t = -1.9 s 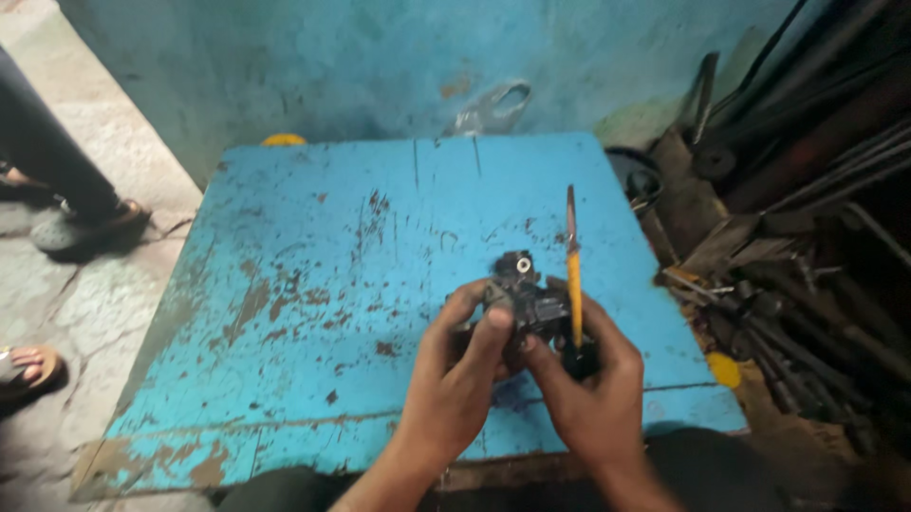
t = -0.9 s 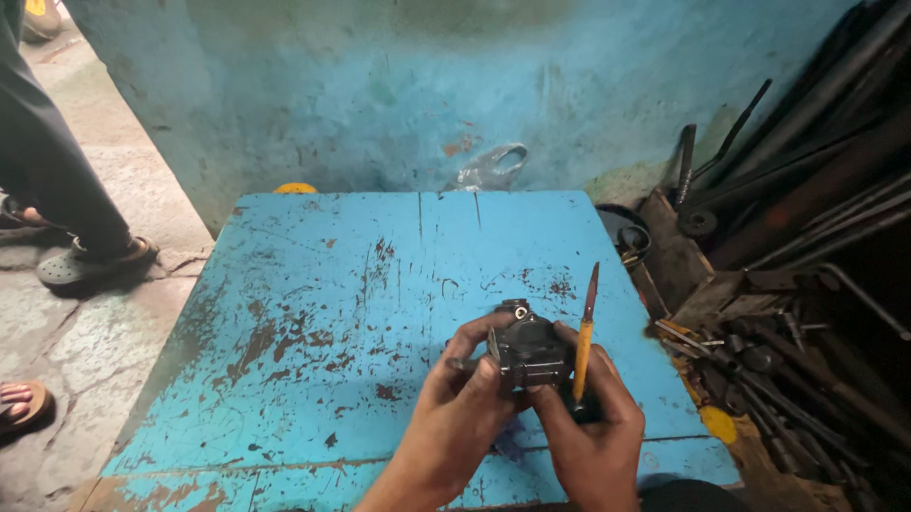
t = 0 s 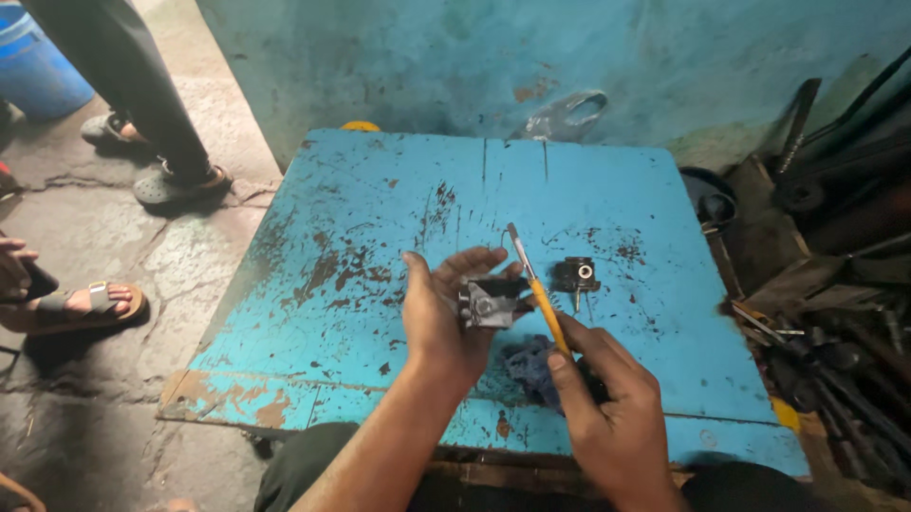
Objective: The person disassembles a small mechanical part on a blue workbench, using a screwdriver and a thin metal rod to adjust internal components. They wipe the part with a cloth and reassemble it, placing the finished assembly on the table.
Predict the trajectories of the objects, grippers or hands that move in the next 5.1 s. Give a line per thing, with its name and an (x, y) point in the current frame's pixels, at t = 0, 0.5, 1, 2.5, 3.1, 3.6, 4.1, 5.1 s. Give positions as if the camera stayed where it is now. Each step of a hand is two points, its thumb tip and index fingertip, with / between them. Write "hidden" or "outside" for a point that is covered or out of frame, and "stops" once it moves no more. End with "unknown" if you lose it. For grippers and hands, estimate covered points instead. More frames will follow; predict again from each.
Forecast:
black metal housing: (490, 303) (454, 272) (448, 265) (444, 266) (453, 265) (447, 268) (453, 270) (446, 271)
yellow and green screwdriver: (549, 316) (486, 341) (483, 341) (481, 340) (478, 341) (474, 349) (471, 341) (492, 336)
left hand: (406, 259)/(483, 257) (366, 246)/(438, 230) (386, 227)/(431, 247) (394, 240)/(444, 241) (414, 237)/(439, 247) (405, 241)/(433, 248) (411, 243)/(436, 257) (408, 242)/(440, 247)
right hand: (556, 358)/(560, 318) (512, 389)/(502, 338) (512, 397)/(495, 335) (511, 404)/(494, 333) (496, 405)/(490, 338) (488, 398)/(482, 357) (488, 394)/(485, 335) (515, 394)/(501, 325)

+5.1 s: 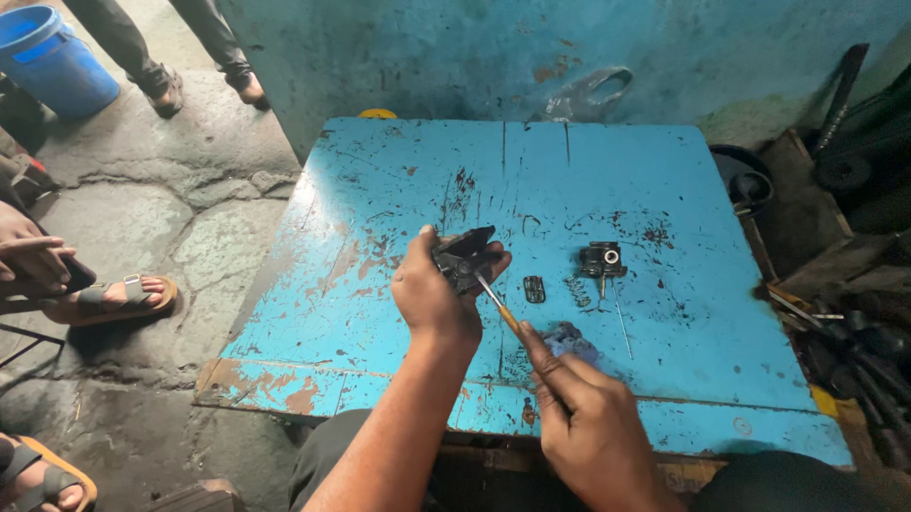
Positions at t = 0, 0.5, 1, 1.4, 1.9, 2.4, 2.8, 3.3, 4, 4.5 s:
black metal housing: (464, 260) (459, 259) (533, 287) (572, 301) (566, 307) (569, 310) (568, 297) (571, 311) (535, 281) (539, 286)
yellow and green screwdriver: (514, 326) (504, 330) (621, 297) (635, 292) (627, 290) (631, 295) (630, 296) (647, 296) (679, 295) (706, 295)
forked metal lever: hidden hidden hidden hidden hidden hidden hidden hidden (604, 299) (656, 286)
left hand: (424, 231)/(457, 235) (418, 227)/(449, 231) (492, 259)/(541, 265) (526, 261)/(557, 276) (532, 264)/(564, 281) (538, 265)/(557, 283) (548, 263)/(567, 284) (537, 269)/(573, 293) (492, 245)/(534, 257) (469, 250)/(541, 258)
right hand: (539, 385)/(523, 314) (519, 375)/(510, 336) (589, 331)/(595, 311) (604, 314)/(609, 317) (592, 324)/(594, 330) (589, 335)/(594, 342) (591, 329)/(600, 318) (604, 319)/(593, 320) (633, 313)/(619, 293) (674, 302)/(651, 297)

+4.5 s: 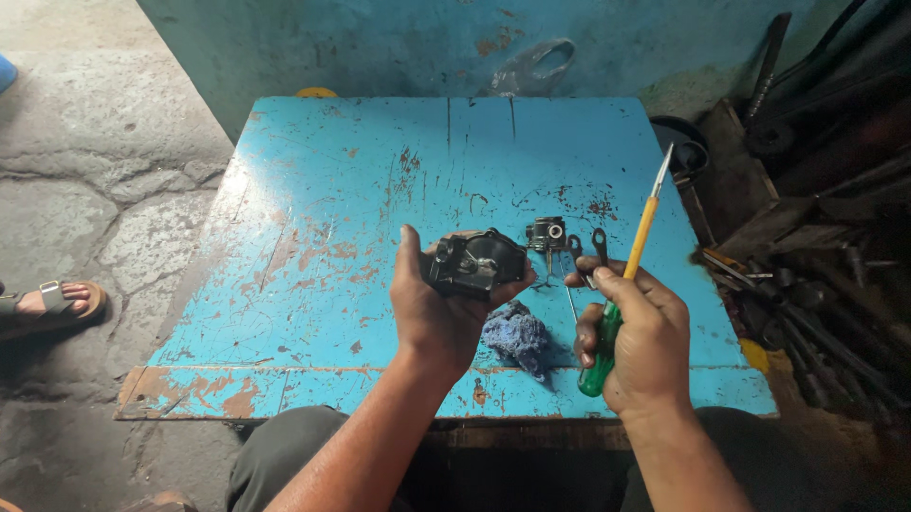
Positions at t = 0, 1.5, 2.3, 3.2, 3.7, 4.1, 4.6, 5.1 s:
black metal housing: (475, 265) (458, 293) (507, 316) (510, 308) (531, 256) (587, 278) (576, 276) (565, 278)
yellow and green screwdriver: (632, 265) (613, 280) (550, 390) (594, 358) (614, 304) (673, 275) (662, 274) (660, 273)
forked metal lever: (587, 259) (558, 302) stops
left hand: (403, 231)/(476, 236) (369, 222)/(474, 258) (418, 262)/(519, 297) (423, 257)/(513, 279) (450, 246)/(533, 236) (611, 347)/(579, 238) (601, 332)/(570, 249) (593, 320)/(559, 233)
right hand: (604, 273)/(583, 270) (583, 287)/(570, 303) (530, 385)/(520, 331) (537, 339)/(550, 314) (573, 303)/(567, 293) (630, 285)/(611, 280) (612, 286)/(595, 287) (610, 287)/(596, 280)

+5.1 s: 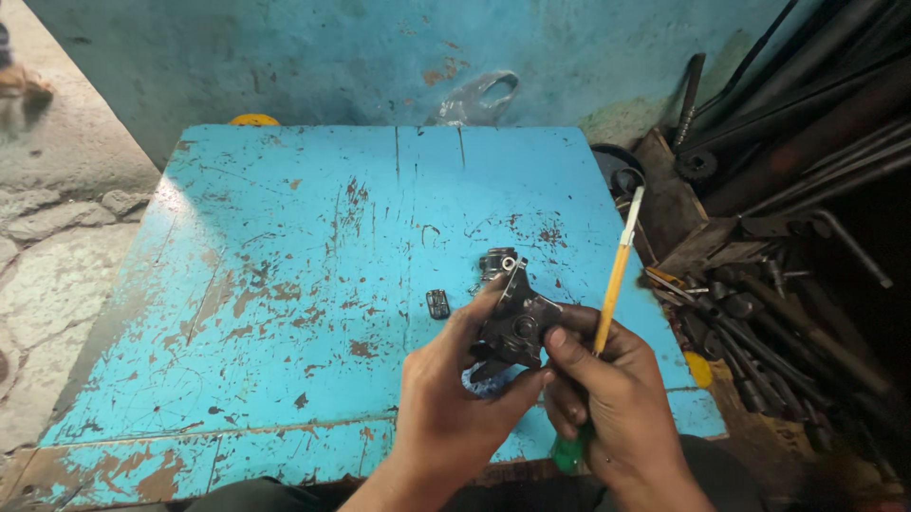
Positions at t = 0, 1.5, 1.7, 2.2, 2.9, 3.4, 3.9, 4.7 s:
black metal housing: (514, 327) (497, 304) (473, 298) (448, 283) (388, 246) (398, 264) (401, 270) (409, 269)
yellow and green screwdriver: (606, 316) (611, 304) (603, 313) (540, 316) (498, 347) (476, 346) (476, 344) (480, 339)
left hand: (544, 373)/(504, 284) (444, 300)/(497, 296) (414, 294)/(487, 291) (388, 284)/(469, 276) (435, 296)/(379, 221) (442, 301)/(408, 270) (446, 299)/(409, 280) (455, 303)/(415, 286)
right hand: (559, 333)/(545, 323) (583, 311)/(542, 331) (623, 304)/(544, 331) (542, 335)/(519, 312) (508, 362)/(502, 346) (480, 372)/(475, 345) (479, 370)/(468, 341) (483, 363)/(469, 353)

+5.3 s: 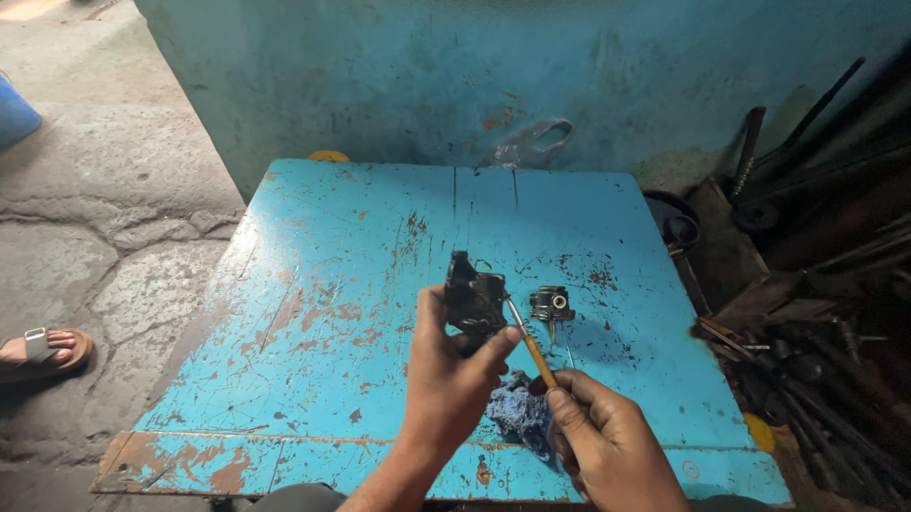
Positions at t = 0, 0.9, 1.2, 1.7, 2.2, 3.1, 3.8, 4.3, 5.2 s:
black metal housing: (474, 297) (550, 359) (533, 347) (541, 339) (544, 334) (549, 338) (454, 289) (471, 306) (478, 309)
yellow and green screwdriver: (544, 370) (659, 389) (695, 373) (694, 369) (692, 367) (689, 366) (622, 332) (580, 325) (594, 353)
thin metal pin: hidden (584, 377) (615, 356) (621, 348) (619, 342) (621, 343) hidden hidden hidden
left hand: (517, 333)/(476, 302) (564, 397)/(546, 335) (559, 387)/(544, 329) (560, 376)/(539, 315) (546, 368)/(536, 322) (531, 363)/(541, 328) (467, 320)/(445, 278) (485, 343)/(450, 275) (494, 348)/(482, 280)
right hand: (548, 389)/(536, 392) (591, 381)/(596, 370) (617, 364)/(614, 366) (620, 367)/(618, 367) (619, 367)/(612, 370) (622, 362)/(612, 370) (607, 349)/(611, 345) (586, 347)/(586, 340) (516, 398)/(522, 366)

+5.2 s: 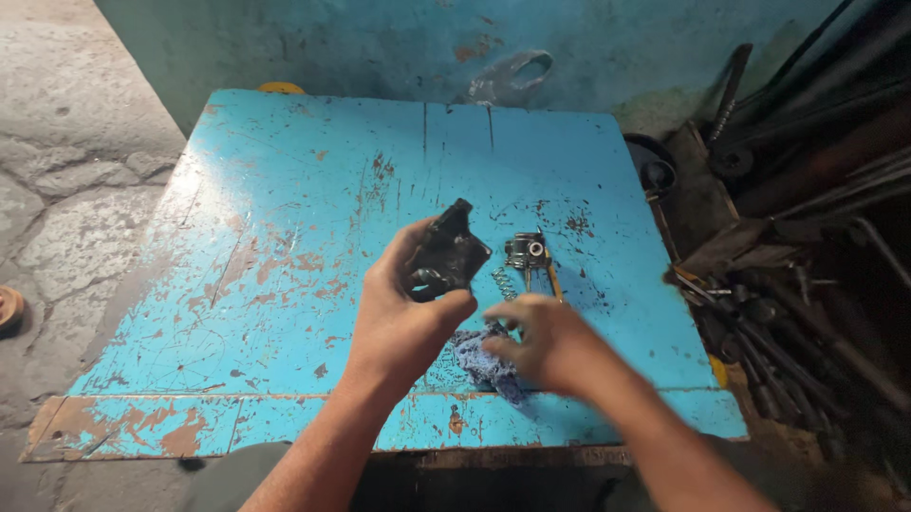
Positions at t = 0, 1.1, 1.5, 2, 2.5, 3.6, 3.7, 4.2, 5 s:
black metal housing: (447, 256) (468, 258) (465, 297) (458, 290) (444, 302) (454, 287) (462, 287) (450, 322) (425, 324)
blue cloth rag: (487, 360) (498, 324) (485, 339) (493, 307) (468, 334) (488, 314) (488, 321) (498, 334) (466, 339)
left hand: (464, 297)/(451, 225) (486, 286)/(476, 224) (437, 265)/(465, 263) (418, 275)/(461, 267) (389, 287)/(437, 281) (406, 272)/(452, 273) (416, 269)/(460, 270) (385, 267)/(434, 283) (361, 298)/(408, 302)
right hand: (487, 348)/(493, 316) (508, 287)/(507, 260) (475, 327)/(486, 292) (480, 303)/(496, 292) (478, 329)/(469, 314) (494, 360)/(483, 307) (493, 347)/(484, 301) (496, 323)/(507, 311) (459, 351)/(443, 342)

